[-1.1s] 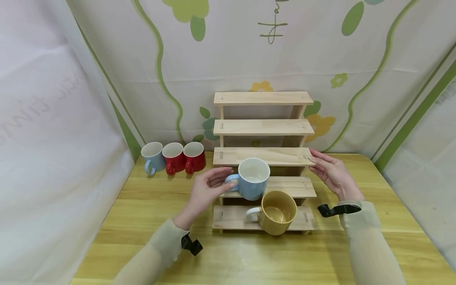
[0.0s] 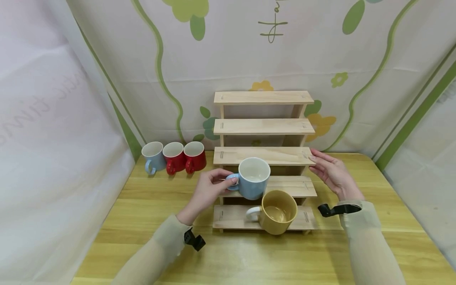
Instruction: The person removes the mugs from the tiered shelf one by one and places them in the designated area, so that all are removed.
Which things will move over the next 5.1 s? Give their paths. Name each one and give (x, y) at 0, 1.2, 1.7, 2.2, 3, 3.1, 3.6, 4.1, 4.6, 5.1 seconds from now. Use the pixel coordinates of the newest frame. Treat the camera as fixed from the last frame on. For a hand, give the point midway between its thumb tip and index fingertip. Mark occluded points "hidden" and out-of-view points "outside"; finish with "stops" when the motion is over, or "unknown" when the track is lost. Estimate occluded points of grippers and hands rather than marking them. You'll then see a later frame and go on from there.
light blue mug: (253, 178) (252, 178) (248, 175) (235, 169) (190, 154) (184, 154) (159, 159) (152, 169) (155, 176) (155, 179)
left hand: (236, 179) (234, 181) (228, 179) (215, 175) (169, 164) (163, 163) (141, 170) (137, 180) (141, 186) (142, 188)

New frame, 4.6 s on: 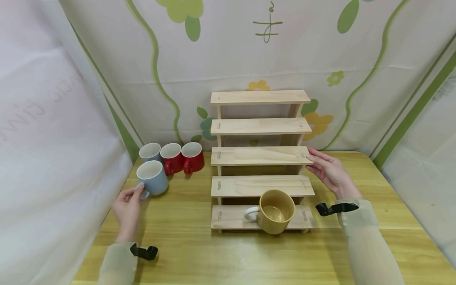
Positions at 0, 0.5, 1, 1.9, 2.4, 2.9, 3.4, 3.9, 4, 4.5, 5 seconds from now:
left hand: (139, 187) (140, 189) (140, 190) (131, 167) (166, 161) (205, 174) (221, 183) (248, 204) (252, 209) (258, 216) (258, 215)

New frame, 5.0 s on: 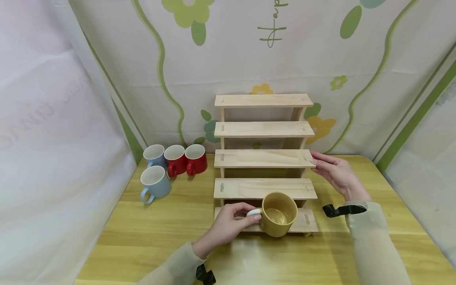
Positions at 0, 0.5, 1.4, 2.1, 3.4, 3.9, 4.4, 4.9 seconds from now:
yellow mug with white handle: (278, 214) (279, 214) (279, 214) (262, 207) (173, 175) (176, 182) (179, 181) (180, 179)
left hand: (260, 216) (260, 217) (260, 222) (237, 213) (157, 188) (163, 194) (167, 193) (168, 190)

